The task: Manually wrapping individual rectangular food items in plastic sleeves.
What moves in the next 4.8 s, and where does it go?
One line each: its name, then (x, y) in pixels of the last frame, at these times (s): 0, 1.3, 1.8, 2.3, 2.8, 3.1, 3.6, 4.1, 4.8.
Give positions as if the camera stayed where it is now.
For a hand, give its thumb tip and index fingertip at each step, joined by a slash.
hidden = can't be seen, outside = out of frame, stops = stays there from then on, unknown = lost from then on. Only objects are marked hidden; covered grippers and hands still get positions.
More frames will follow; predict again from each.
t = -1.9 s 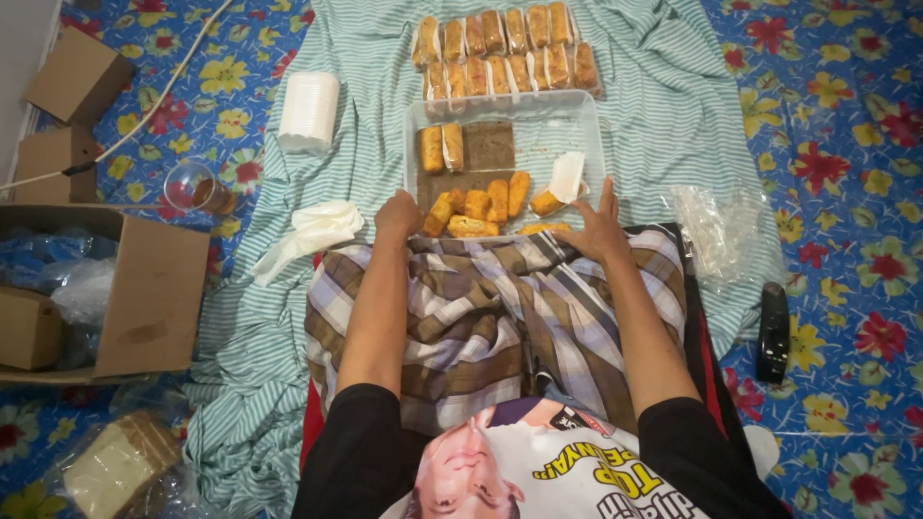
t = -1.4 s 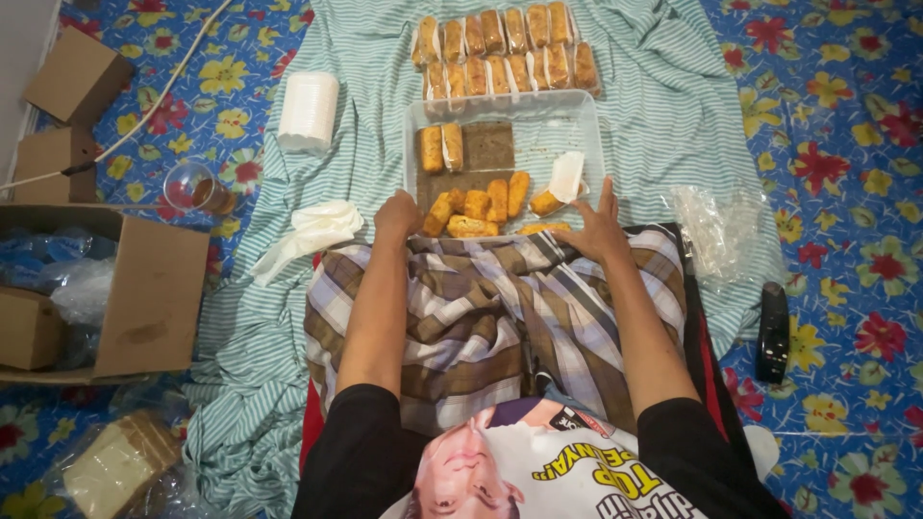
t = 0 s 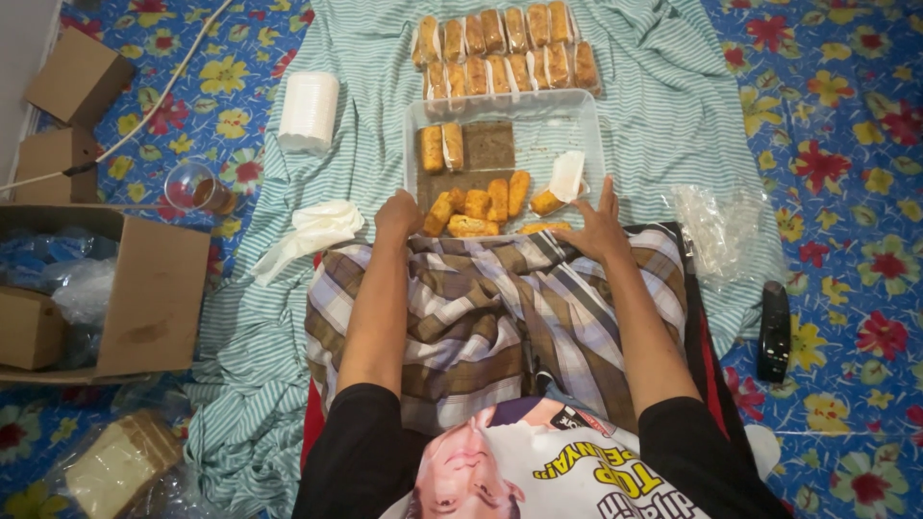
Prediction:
left hand: (416, 212)/(402, 203) (418, 212)/(403, 204) (417, 211)/(403, 204) (419, 210)/(405, 203) (415, 197)/(405, 189) (459, 178)/(450, 187) (470, 174)/(446, 156) (433, 175)/(441, 134) (450, 159)/(503, 141)
right hand: (550, 232)/(572, 202) (550, 232)/(573, 202) (551, 231)/(573, 202) (552, 230)/(574, 201) (557, 224)/(579, 198) (569, 187)/(569, 211) (510, 158)/(471, 147) (492, 173)/(502, 142) (481, 227)/(476, 175)

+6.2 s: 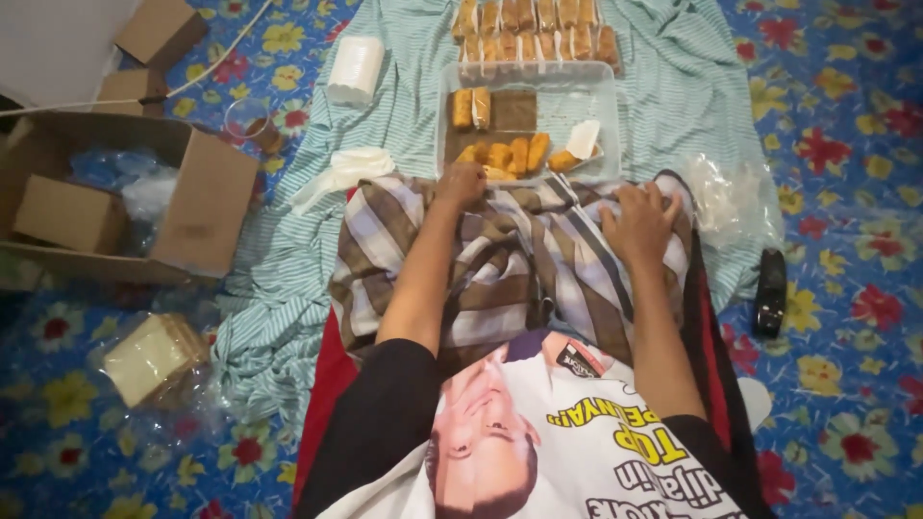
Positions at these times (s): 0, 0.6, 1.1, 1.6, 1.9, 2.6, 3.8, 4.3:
small white paper liner: (583, 138) (583, 138) (583, 138) (583, 138) (583, 138) (579, 140) (576, 137) (562, 83)
left hand: (483, 179)/(483, 178) (489, 203)/(487, 201) (484, 191)/(486, 192) (484, 177)/(482, 182) (491, 163)/(492, 163) (484, 132)/(483, 128) (566, 192)/(562, 187) (563, 202)/(565, 190)
right hand: (603, 210)/(615, 195) (609, 212)/(618, 189) (592, 177)/(612, 167) (580, 151)/(599, 136) (548, 161)/(558, 154) (577, 148)/(590, 133) (577, 152)/(588, 141) (569, 105)/(575, 97)

